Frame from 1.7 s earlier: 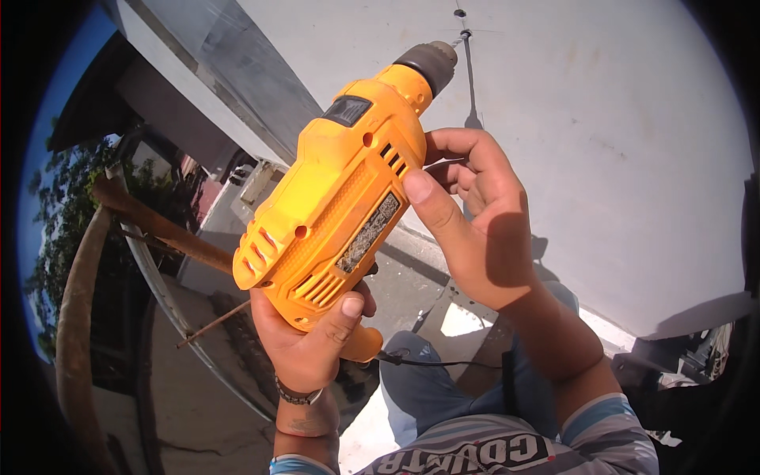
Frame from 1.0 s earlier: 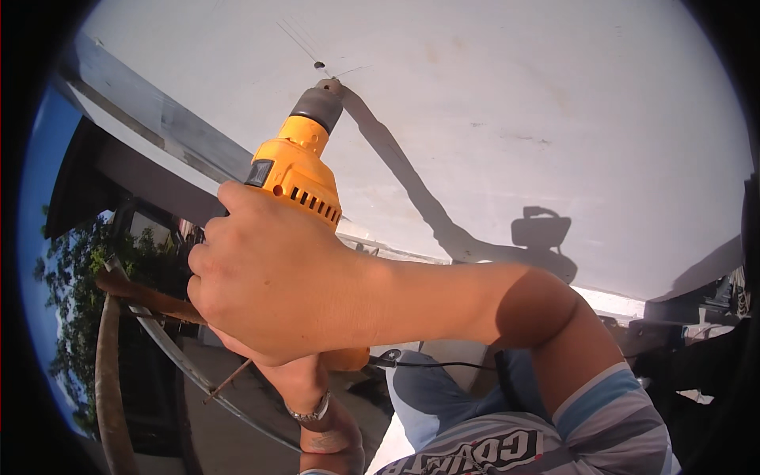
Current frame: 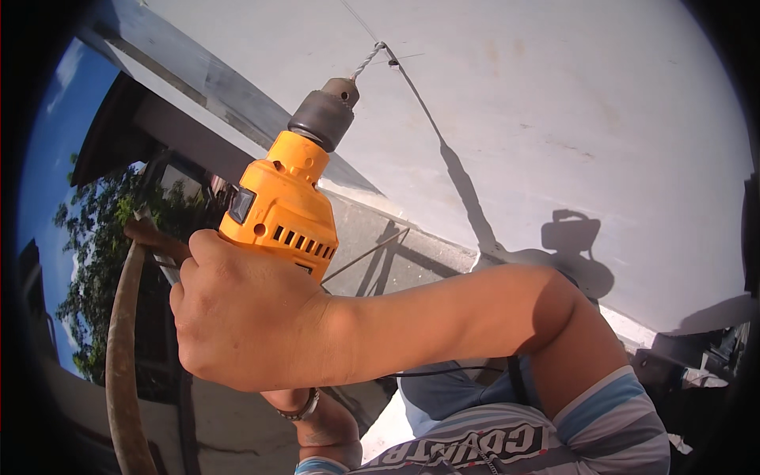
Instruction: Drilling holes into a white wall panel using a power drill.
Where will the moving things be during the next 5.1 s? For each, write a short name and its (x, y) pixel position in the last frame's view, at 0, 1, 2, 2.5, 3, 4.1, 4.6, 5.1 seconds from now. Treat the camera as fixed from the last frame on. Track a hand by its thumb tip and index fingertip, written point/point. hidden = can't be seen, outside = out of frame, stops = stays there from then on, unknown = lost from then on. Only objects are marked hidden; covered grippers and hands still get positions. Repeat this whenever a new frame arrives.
yellow corded power drill: (275, 226) (301, 159) (304, 143) (283, 293) (359, 287) (487, 270) (336, 13) hidden
left hand: (279, 356)/(255, 318) (285, 286)/(262, 254) (303, 288)/(259, 247) (298, 357)/(293, 319) (356, 336)/(374, 299) (151, 263)/(127, 262) (181, 271)/(158, 283) (352, 251)/(349, 237)
right hand: (229, 330)/(229, 312) (244, 264)/(241, 253) (236, 264)/(235, 253) (314, 387)/(328, 375) (363, 260)/(366, 223) (468, 240)/(466, 219) (390, 8)/outside unknown

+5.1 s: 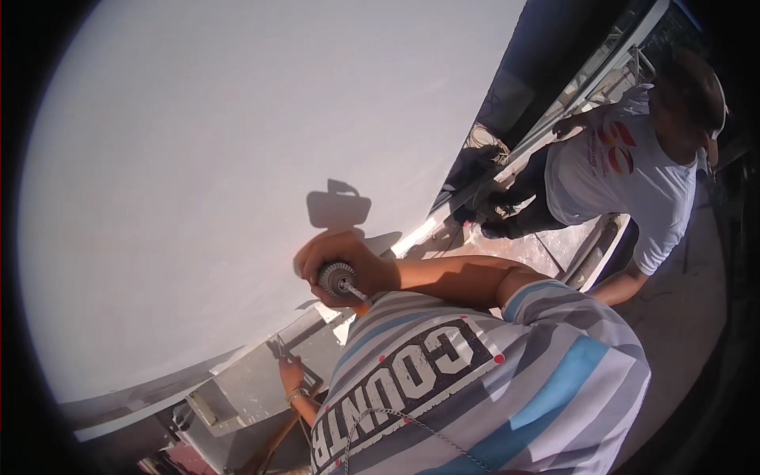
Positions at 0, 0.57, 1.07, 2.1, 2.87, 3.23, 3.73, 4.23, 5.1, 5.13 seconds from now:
yellow corded power drill: (337, 279) (471, 269) (485, 239) (472, 215) hidden hidden (584, 121) (604, 114) (609, 119) (608, 120)
left hand: (295, 356)/(285, 357) (428, 300)/(435, 275) (460, 276)/(471, 260) (583, 121)/(582, 116) (588, 113)/(575, 109) (547, 118)/(535, 113) (586, 120)/(578, 118) (609, 119)/(602, 114) (607, 125)/(607, 114) (605, 127)/(603, 116)
right hand: (318, 288)/(320, 277) (541, 293)/(528, 258) (519, 202)/(500, 210) (545, 226)/(541, 232) (570, 201)/(567, 207) (592, 183)/(588, 190) (615, 142)/(611, 148) (617, 165)/(614, 170) (608, 112)/(605, 113) (608, 111)/(604, 112)

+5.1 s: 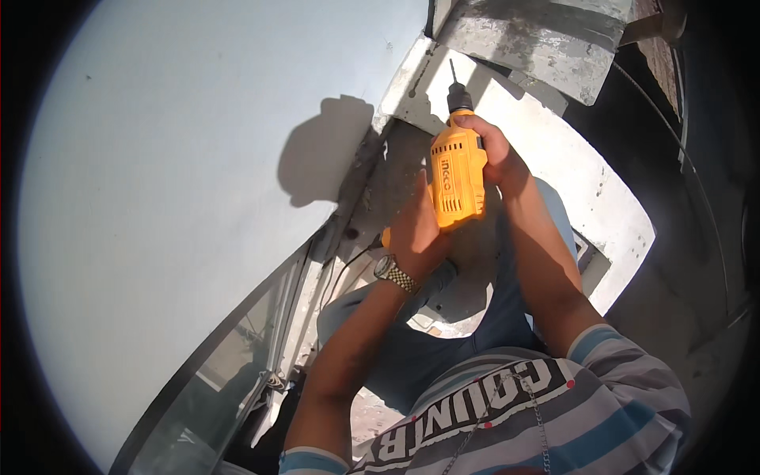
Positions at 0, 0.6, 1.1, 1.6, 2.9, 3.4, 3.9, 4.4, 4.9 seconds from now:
yellow corded power drill: (457, 173) (464, 136) (467, 124) (469, 109) (468, 93) (466, 88) stops
left hand: (443, 221)/(426, 176) (484, 170)/(453, 150) (487, 153)/(460, 139) (495, 140)/(460, 127) (492, 202)/(480, 184) (500, 206)/(486, 192) stops
right hand: (454, 118)/(441, 129) (440, 98)/(436, 100) (444, 94)/(437, 96) (478, 102)/(470, 94) (476, 93)/(466, 97) (477, 91)/(465, 97) (476, 91)/(465, 96) (473, 90)/(463, 93) (471, 87)/(461, 91)

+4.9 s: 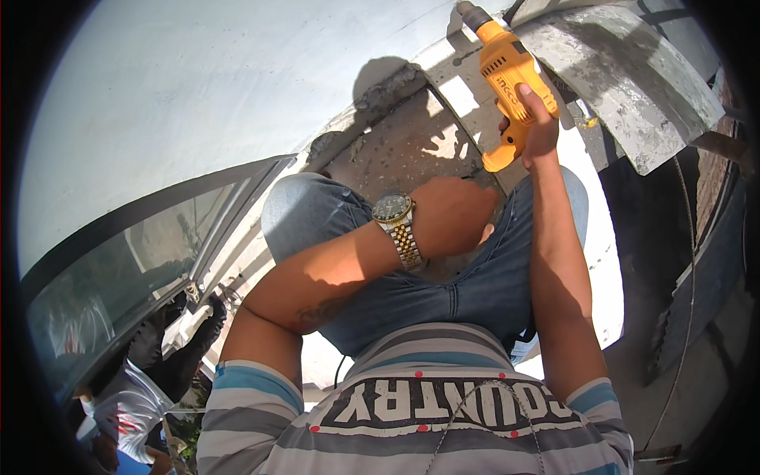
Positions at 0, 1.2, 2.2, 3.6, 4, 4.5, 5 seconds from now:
yellow corded power drill: (513, 75) (544, 108) (525, 85) (518, 70) (520, 76) (599, 151) hidden
left hand: (485, 228)/(475, 206) (502, 239)/(495, 220) (492, 239)/(489, 212) (474, 223)/(467, 199) (484, 217)/(476, 196) (498, 244)/(485, 231) (504, 221)/(507, 197)
right hand: (523, 84)/(509, 82) (566, 120)/(535, 111) (541, 95)/(521, 92) (534, 78)/(519, 70) (537, 86)/(521, 84) (625, 173)/(591, 148) unknown

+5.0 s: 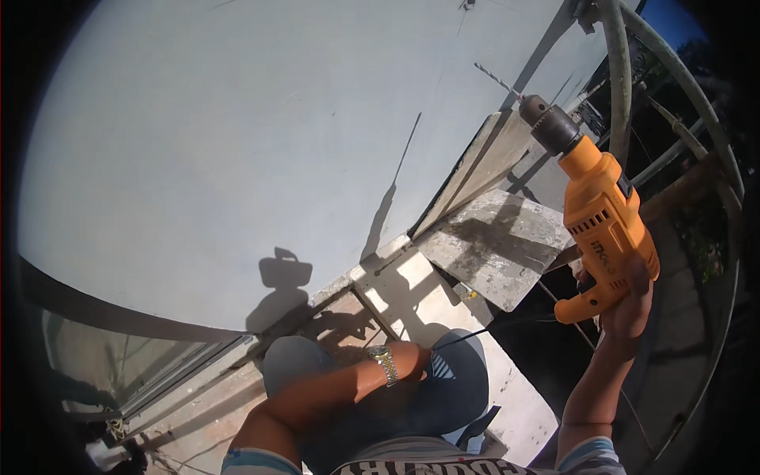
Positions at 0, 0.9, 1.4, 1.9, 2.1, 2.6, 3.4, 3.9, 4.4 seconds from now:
yellow corded power drill: (603, 223) (615, 134) (595, 108) (590, 100) (593, 96) (586, 89) (648, 149) (635, 109) (603, 74)
left hand: (423, 373)/(421, 358) (423, 365)/(419, 351) (424, 363)/(413, 358) (425, 362)/(408, 355) (425, 361)/(409, 354) (423, 357)/(413, 350) (426, 352)/(418, 347) (429, 351)/(420, 347) (422, 347)/(419, 344)
right hand: (639, 258)/(611, 228) (649, 167)/(624, 146) (614, 136)/(605, 122) (611, 125)/(601, 115) (610, 124)/(601, 114) (607, 116)/(596, 108) (688, 176)/(656, 152) (677, 137)/(647, 118) (632, 94)/(621, 87)

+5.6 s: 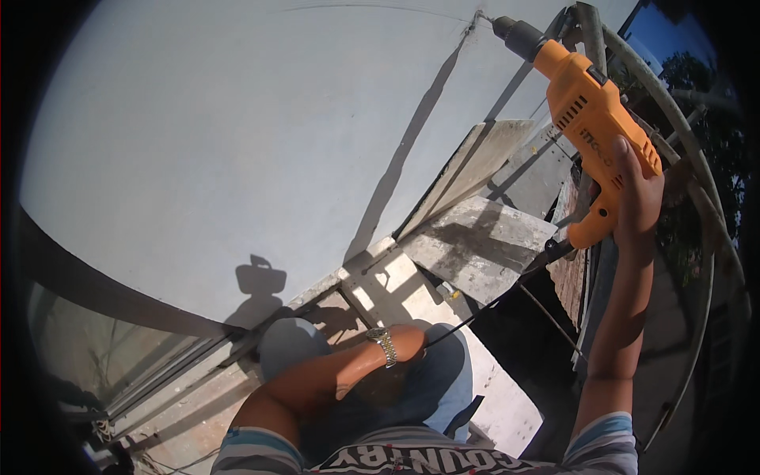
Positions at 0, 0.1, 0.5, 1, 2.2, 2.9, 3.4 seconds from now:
yellow corded power drill: (591, 116) (586, 117) (575, 102) (576, 248) (297, 438) (280, 464) (294, 468)
left hand: (424, 349)/(417, 346) (424, 352)/(417, 348) (419, 352)/(413, 351) (427, 339)/(425, 302) outside outside outside
right hand: (613, 136)/(603, 130) (609, 134)/(600, 126) (597, 118)/(592, 113) (606, 267)/(578, 238) outside/(305, 448) outside/(285, 464) outside/(300, 467)

